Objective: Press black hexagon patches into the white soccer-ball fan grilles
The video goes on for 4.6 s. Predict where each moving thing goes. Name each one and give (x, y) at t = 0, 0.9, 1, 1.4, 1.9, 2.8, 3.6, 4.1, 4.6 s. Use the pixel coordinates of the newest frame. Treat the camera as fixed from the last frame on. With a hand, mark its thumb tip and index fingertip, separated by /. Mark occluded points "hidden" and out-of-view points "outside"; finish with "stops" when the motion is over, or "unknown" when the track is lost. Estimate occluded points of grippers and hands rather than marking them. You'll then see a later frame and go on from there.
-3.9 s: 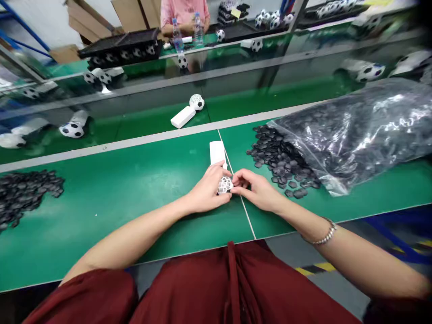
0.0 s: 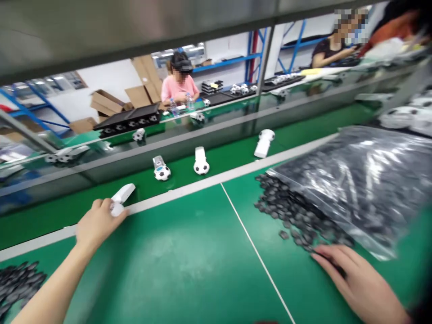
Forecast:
white soccer-ball handheld fan: (120, 200) (253, 308) (271, 311) (268, 299) (274, 315) (279, 308) (263, 287) (273, 311) (270, 314)
black hexagon patch: hidden hidden hidden (280, 256) (272, 277) (260, 272) (241, 265) stops
black hexagon patch: hidden hidden hidden hidden hidden hidden (285, 224) (266, 273) (264, 271)
left hand: (128, 208)/(115, 205) (244, 300)/(239, 249) (256, 291)/(240, 238) (254, 275)/(234, 228) (257, 280)/(242, 230) (261, 275)/(251, 237) (234, 263)/(252, 236) (271, 284)/(250, 236) (268, 280)/(250, 236)

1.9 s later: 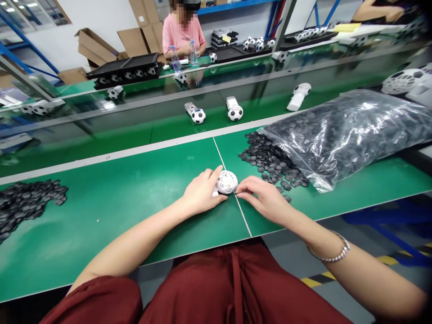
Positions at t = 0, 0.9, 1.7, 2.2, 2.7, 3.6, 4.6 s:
black hexagon patch: (236, 192) (228, 190) (216, 188) (216, 189) (217, 188) (216, 188) hidden
black hexagon patch: hidden hidden (258, 167) (232, 189) (231, 189) (229, 189) (214, 195)
left hand: (226, 197)/(222, 167) (229, 193)/(228, 171) (211, 187)/(229, 171) (234, 198)/(227, 172) (234, 196)/(228, 171) (232, 193)/(229, 172) (217, 200)/(230, 181)
right hand: (240, 192)/(237, 194) (231, 189)/(230, 175) (261, 172)/(254, 171) (236, 188)/(230, 191) (233, 187)/(233, 189) (230, 188)/(227, 171) (254, 179)/(250, 177)

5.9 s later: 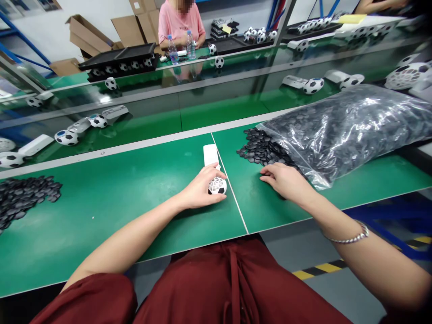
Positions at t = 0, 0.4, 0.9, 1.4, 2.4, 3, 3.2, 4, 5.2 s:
white soccer-ball handheld fan: (215, 176) (210, 178) (208, 180) (202, 182) (201, 178) (199, 178) (198, 178) (194, 175) hidden
white soccer-ball handheld fan: (5, 145) (5, 145) (5, 145) (5, 145) (5, 145) (5, 145) (5, 145) (5, 145) (99, 127)
black hexagon patch: (221, 191) (209, 193) hidden hidden hidden hidden hidden hidden hidden
black hexagon patch: hidden (267, 177) (229, 183) (207, 206) (206, 207) (207, 184) (205, 186) hidden hidden
left hand: (224, 197)/(227, 180) (210, 200)/(218, 177) (204, 194)/(210, 175) (204, 195)/(211, 175) (197, 192)/(208, 173) (198, 192)/(208, 173) (201, 193)/(208, 172) (203, 190)/(208, 175) (107, 139)/(97, 136)
right hand: (264, 177)/(263, 174) (270, 179)/(269, 179) (233, 184)/(231, 185) (215, 187)/(212, 192) (209, 206)/(209, 208) (212, 185)/(207, 188) (209, 187)/(206, 189) (205, 183)/(209, 185) unknown

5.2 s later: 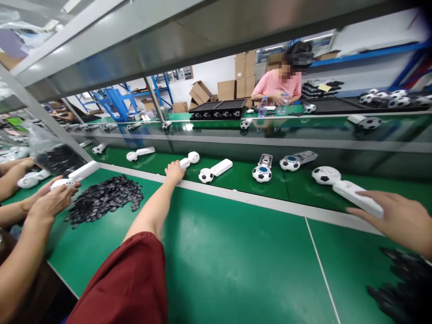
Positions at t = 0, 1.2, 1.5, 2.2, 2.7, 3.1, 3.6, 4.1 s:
black hexagon patch: hidden outside outside outside outside outside (296, 311) (294, 311)
left hand: (186, 169)/(181, 164) outside/(294, 270) outside/(305, 277) outside/(313, 285) outside/(314, 290) (300, 321)/(321, 292) (286, 290)/(331, 302) outside/(333, 300)

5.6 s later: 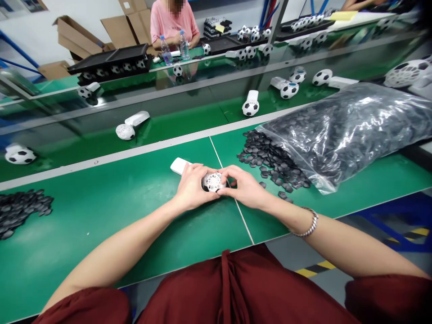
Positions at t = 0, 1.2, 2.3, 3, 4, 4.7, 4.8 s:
white soccer-ball handheld fan: (209, 180) (207, 172) (209, 185) (212, 177) (205, 178) (204, 172) (201, 165)
black hexagon patch: hidden (228, 186) (222, 192) (218, 193) (203, 194) hidden hidden
black hexagon patch: hidden hidden hidden (241, 168) (215, 186) (212, 188) hidden
left hand: (220, 195)/(217, 174) (225, 191)/(223, 189) (224, 203)/(217, 172) (217, 198)/(220, 179) (204, 199)/(216, 182) (211, 191)/(213, 181) (207, 182)/(209, 172)
right hand: (220, 191)/(224, 186) (232, 186)/(226, 188) (226, 192)/(225, 194) (237, 171)/(242, 171) (217, 187)/(217, 190) (212, 186)/(216, 183) (214, 168)/(216, 162)

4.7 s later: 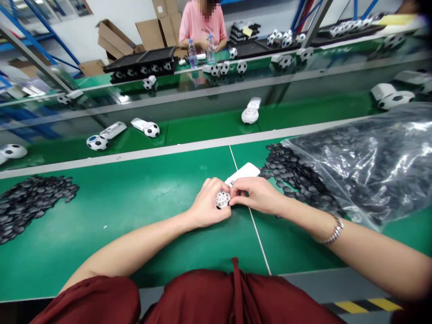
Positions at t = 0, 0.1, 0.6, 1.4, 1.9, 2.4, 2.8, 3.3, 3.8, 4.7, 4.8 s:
white soccer-ball handheld fan: (229, 191) (227, 183) (194, 114) (234, 122) stops
white soccer-ball handheld fan: (251, 112) (251, 112) (262, 103) (230, 185) (231, 200) (234, 210) (232, 212) (230, 213) (231, 211) (226, 203) (226, 203)
black hexagon patch: hidden hidden hidden (258, 171) (258, 179) (248, 211) (250, 209) (238, 209) (238, 208) (223, 205) (222, 204)
black hexagon patch: hidden hidden hidden hidden hidden hidden hidden hidden hidden (252, 197) (247, 204)
left hand: (227, 206)/(231, 195) (224, 195)/(228, 185) (202, 132)/(196, 117) (226, 195)/(218, 178) (230, 208)/(221, 189) (236, 211)/(231, 180) (235, 213)/(233, 181) (240, 215)/(237, 184) (240, 212)/(237, 186) (218, 204)/(239, 184) (228, 211)/(237, 183)
right hand: (229, 200)/(234, 198) (233, 182)/(235, 175) (251, 118)/(257, 106) (261, 169)/(260, 170) (263, 178)/(258, 180) (253, 214)/(245, 213) (256, 213)/(251, 213) (242, 210)/(242, 210) (241, 210)/(246, 199) (256, 194)/(253, 195) (250, 204)/(247, 204)

